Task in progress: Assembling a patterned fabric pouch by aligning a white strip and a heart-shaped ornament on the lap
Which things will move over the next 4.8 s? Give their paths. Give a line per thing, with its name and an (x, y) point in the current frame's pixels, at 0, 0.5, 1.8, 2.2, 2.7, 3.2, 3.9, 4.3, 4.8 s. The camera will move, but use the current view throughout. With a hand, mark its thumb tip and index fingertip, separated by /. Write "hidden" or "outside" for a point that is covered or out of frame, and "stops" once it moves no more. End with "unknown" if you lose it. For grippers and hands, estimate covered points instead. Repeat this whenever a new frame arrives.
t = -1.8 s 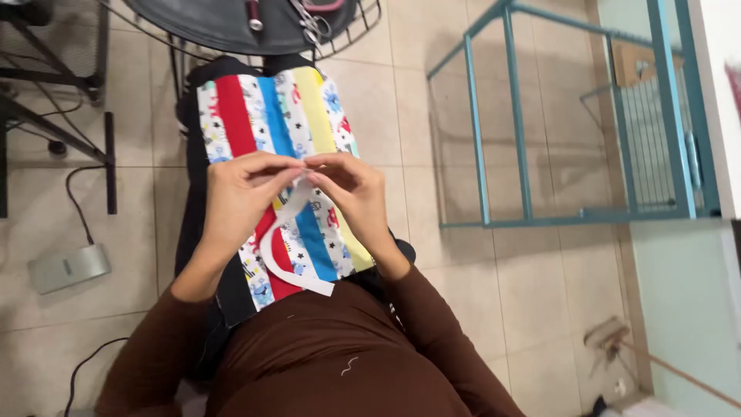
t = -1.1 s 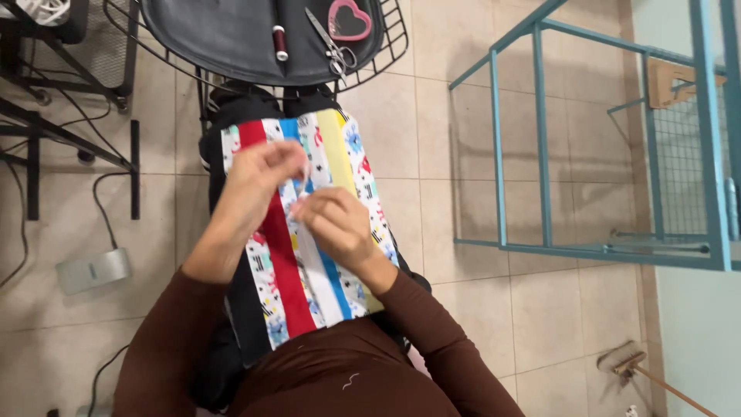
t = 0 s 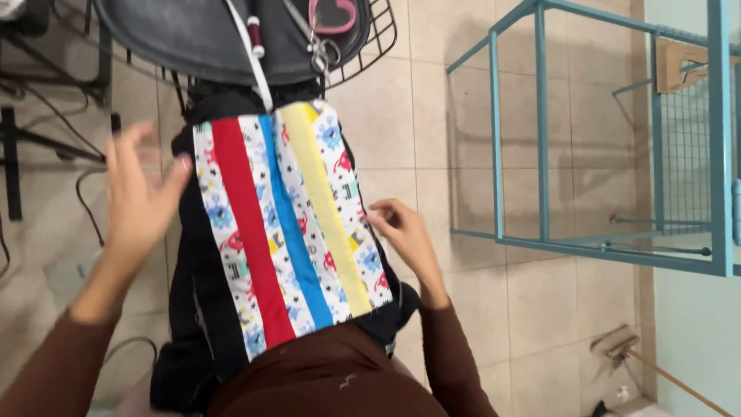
striped patterned fabric: (284, 229) (287, 269) (272, 293) (272, 293) (272, 293) (272, 293) (264, 295) (270, 291) (293, 277)
white fastener strip: hidden hidden (284, 244) (303, 239) (324, 249) (281, 243) (276, 232) (248, 228) (275, 223)
left hand: (182, 163)/(152, 129) (229, 311)/(198, 271) (206, 264)/(204, 264) (235, 286)/(229, 278) (249, 276)/(257, 279) (238, 251)/(231, 242) (206, 235)/(210, 227) (190, 241)/(187, 249) (181, 245)/(171, 261)
right hand: (366, 218)/(370, 213) (372, 298)/(383, 309) (373, 225)/(375, 206) (252, 278)/(250, 257) (367, 237)/(374, 227) (249, 254)/(247, 248) (249, 234)/(249, 234) (287, 222)/(293, 222) (367, 203)/(370, 203)

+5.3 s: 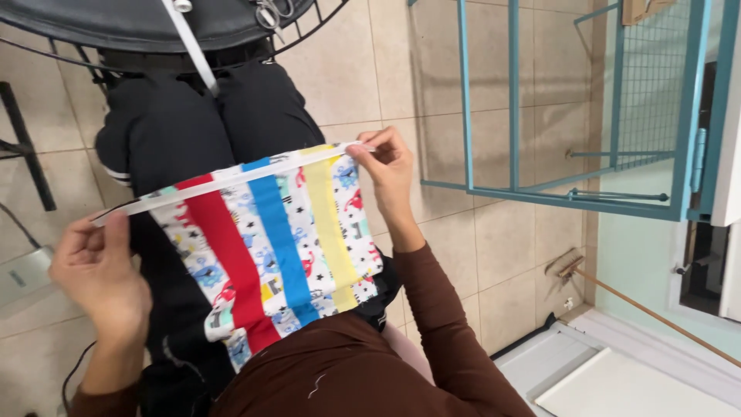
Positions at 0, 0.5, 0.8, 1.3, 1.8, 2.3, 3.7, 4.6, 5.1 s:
striped patterned fabric: (261, 249) (269, 250) (265, 249) (256, 260) (251, 263) (275, 244) (260, 247) (267, 246) (267, 247)
white fastener strip: (232, 180) (263, 170) (242, 176) (244, 173) (237, 171) (248, 168) (232, 153) (233, 153) (238, 152)
pink heart-shaped box: outside outside outside outside outside outside (277, 229) (279, 229) (281, 235)
left hand: (118, 214)/(103, 227) (167, 190)/(156, 199) (155, 185)/(152, 207) (165, 188)/(159, 199) (160, 188)/(153, 188) (156, 189)/(153, 197) (145, 172)/(150, 179) (148, 173)/(150, 179) (154, 170)/(149, 175)
right hand: (350, 151)/(365, 152) (359, 142)/(378, 129) (350, 134)/(365, 118) (193, 188)/(198, 181) (192, 184)/(193, 179) outside (283, 210)/(288, 202) (282, 221)/(282, 214) (282, 210)/(273, 209)

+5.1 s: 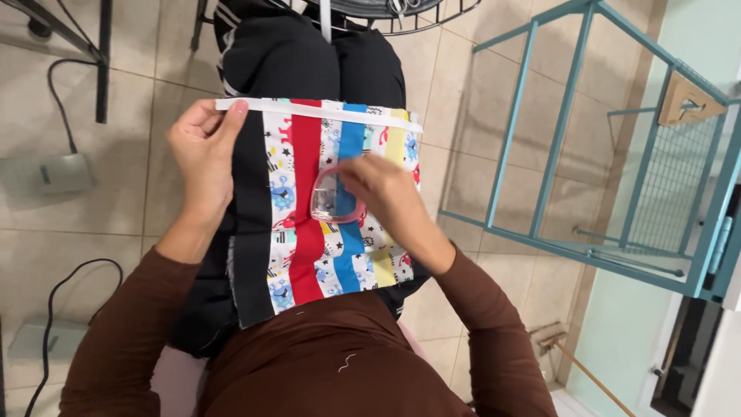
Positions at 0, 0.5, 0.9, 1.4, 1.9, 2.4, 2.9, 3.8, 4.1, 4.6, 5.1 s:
white fastener strip: (321, 112) (322, 110) (329, 112) (334, 111) (339, 113) (329, 112) (340, 119) (342, 120) (343, 116) (345, 116) (338, 115)
left hand: (244, 101)/(238, 104) (240, 99)/(237, 104) (247, 100)/(239, 99) (243, 104)/(236, 99) (235, 101)/(241, 97) (244, 78)/(246, 76) (279, 88)/(252, 110) (280, 75)/(275, 104) (270, 71)/(269, 106) stops
right hand: (343, 177)/(338, 173) (267, 104)/(262, 105) (274, 103)/(270, 105) (272, 103)/(267, 107) (272, 100)/(266, 105) (335, 178)/(340, 181) (335, 187)/(336, 186) (348, 197)/(342, 194) (349, 194)/(341, 190) (391, 167)/(393, 161) (323, 125)/(326, 121)

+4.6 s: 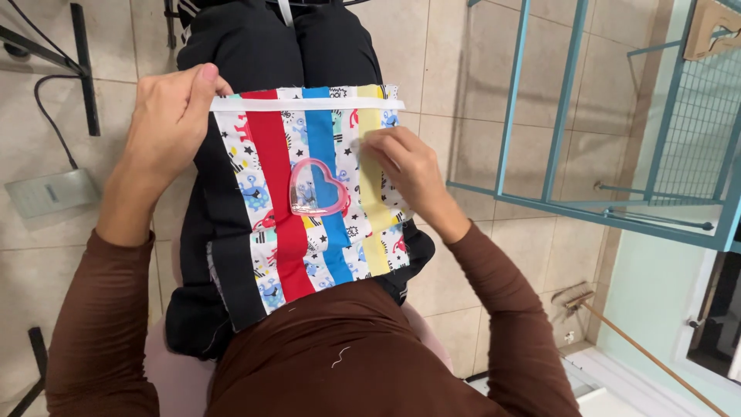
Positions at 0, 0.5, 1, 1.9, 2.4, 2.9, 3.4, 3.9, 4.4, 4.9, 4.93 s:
striped patterned fabric: (303, 199) (306, 200) (305, 198) (307, 194) (309, 190) (308, 189) (308, 190) (309, 188) stops
white fastener strip: (303, 104) (294, 104) (282, 94) (279, 86) (294, 81) (306, 76) (308, 77) (299, 83) (304, 93) (291, 79) (291, 79)
left hand: (208, 68)/(226, 108) (205, 71)/(228, 105) (226, 85)/(234, 99) (237, 96)/(237, 101) (238, 94)/(236, 94) (235, 93)/(235, 97) (235, 95)/(244, 93) (228, 79)/(242, 98) (263, 64)/(256, 100) (262, 86)/(261, 94) (263, 87)/(260, 93)
right hand: (369, 149)/(370, 142) (284, 118)/(285, 113) (292, 102)/(294, 99) (294, 84)/(281, 76) (270, 87)/(266, 84) (263, 85)/(256, 85) (260, 90)/(258, 82) (316, 86)/(313, 65) (302, 98)/(311, 83) (291, 72)/(301, 76) (291, 72)/(301, 75)

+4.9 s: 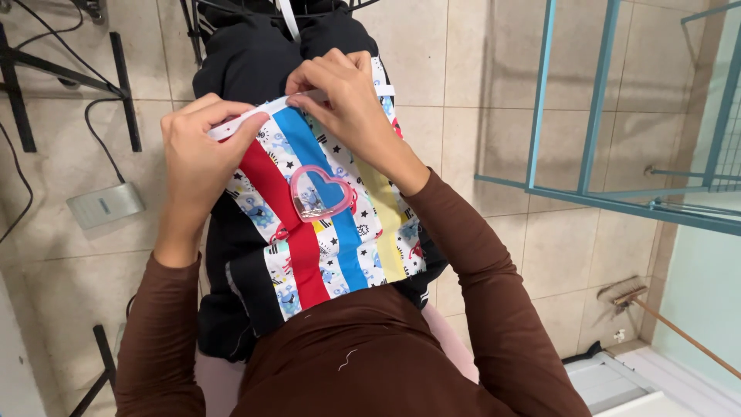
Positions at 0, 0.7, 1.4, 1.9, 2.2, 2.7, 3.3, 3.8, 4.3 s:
white fastener strip: (284, 103) (294, 94) (290, 95) (293, 94) (287, 99) (272, 97) (268, 93) (273, 95) (290, 93)
left hand: (261, 112)/(259, 118) (256, 102)/(255, 105) (252, 103)/(251, 107) (254, 108)/(254, 108) (254, 108)/(253, 110) (250, 106)/(250, 107) (246, 105)/(250, 111) (231, 107)/(246, 114) (261, 84)/(268, 100)
right hand: (285, 96)/(295, 98) (315, 194)/(310, 187) (307, 180)/(316, 180) (309, 181)/(308, 169) (348, 120)/(344, 115) (270, 95)/(268, 100) (264, 93)/(262, 97) (282, 89)/(272, 83) (301, 90)/(310, 83)

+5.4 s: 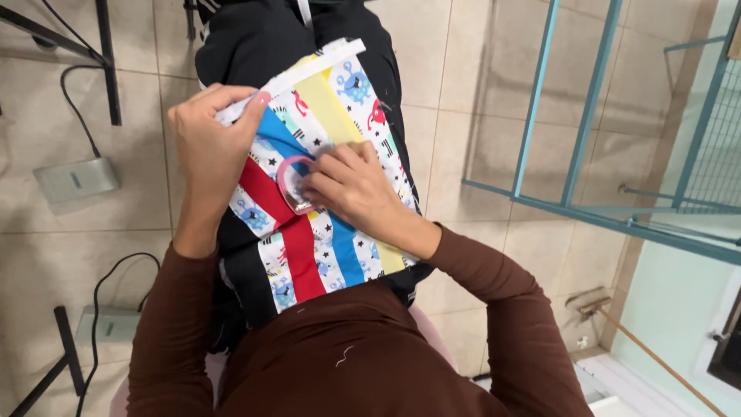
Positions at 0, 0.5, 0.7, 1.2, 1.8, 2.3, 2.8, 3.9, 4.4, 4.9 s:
striped patterned fabric: (310, 195) (310, 195) (309, 196) (311, 197) (306, 195) (307, 193) (312, 196) hidden hidden (288, 197)
white fastener strip: (276, 87) (271, 85) (270, 86) (268, 83) (257, 84) (256, 87) (259, 88) hidden hidden (230, 69)
pink heart-shaped box: (299, 184) (299, 184) (299, 184) (299, 184) (299, 184) (299, 184) (299, 184) (335, 245) stops
left hand: (266, 93)/(260, 99) (261, 89)/(258, 98) (260, 92)/(256, 101) (254, 89)/(251, 98) (249, 93)/(250, 95) (247, 94)/(252, 96) (234, 95)/(249, 97) unknown
right hand: (300, 191)/(308, 184) (301, 185)/(310, 186) (306, 190)/(312, 187) (372, 122)/(368, 115) (278, 77)/(270, 79) (270, 75)/(263, 87) (276, 94)/(262, 79) (348, 232)/(358, 231) (343, 250)/(347, 246) (342, 252)/(344, 254)

